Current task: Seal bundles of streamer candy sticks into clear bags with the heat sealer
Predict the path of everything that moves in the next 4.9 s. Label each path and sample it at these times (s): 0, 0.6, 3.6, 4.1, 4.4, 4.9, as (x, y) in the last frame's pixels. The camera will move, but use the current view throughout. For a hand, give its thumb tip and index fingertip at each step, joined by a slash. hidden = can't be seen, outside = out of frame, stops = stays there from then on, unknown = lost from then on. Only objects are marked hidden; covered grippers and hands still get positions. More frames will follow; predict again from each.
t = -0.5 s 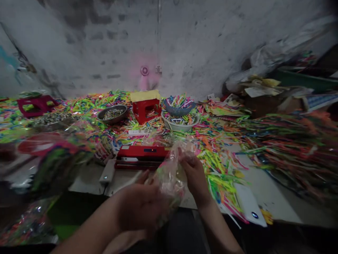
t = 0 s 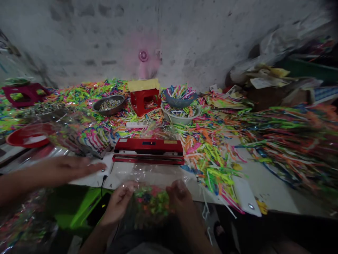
clear bag of mostly green and pink sticks: (151, 203) (151, 191) (150, 189) (149, 188) (146, 188) (146, 182)
left hand: (132, 184)/(138, 187) (129, 161)/(132, 162) (133, 149)/(130, 151) (132, 144)/(132, 144) (131, 142)/(130, 143) (130, 140)/(129, 141)
right hand: (168, 185)/(171, 191) (172, 172)/(173, 176) unknown

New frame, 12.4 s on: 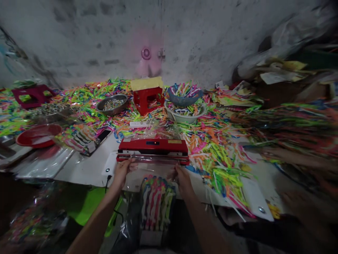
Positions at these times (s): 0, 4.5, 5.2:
clear bag of blue, pink and green sticks: (156, 205) (154, 187) (149, 186)
right hand: (176, 162)/(172, 169) (173, 161)/(173, 163) (167, 149)/(171, 146)

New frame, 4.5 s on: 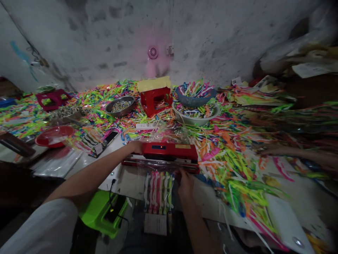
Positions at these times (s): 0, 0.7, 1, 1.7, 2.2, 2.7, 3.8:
right hand: (180, 168)/(181, 170) (175, 155)/(178, 152) unknown

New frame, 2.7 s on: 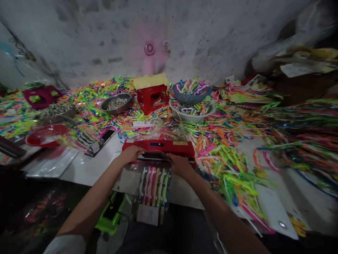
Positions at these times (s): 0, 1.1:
left hand: (144, 153)/(147, 153) (142, 132)/(140, 128)
right hand: (170, 163)/(165, 158) (173, 135)/(174, 132)

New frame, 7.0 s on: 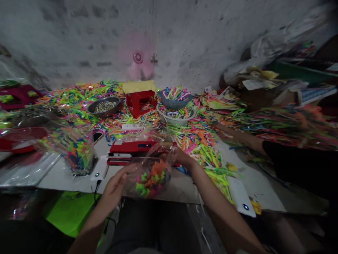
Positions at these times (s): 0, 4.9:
clear bag of orange, pink and blue sticks: (152, 176) (146, 188)
left hand: (127, 175)/(133, 166) (126, 164)/(124, 164)
right hand: (166, 154)/(164, 149) (166, 161)/(168, 165)

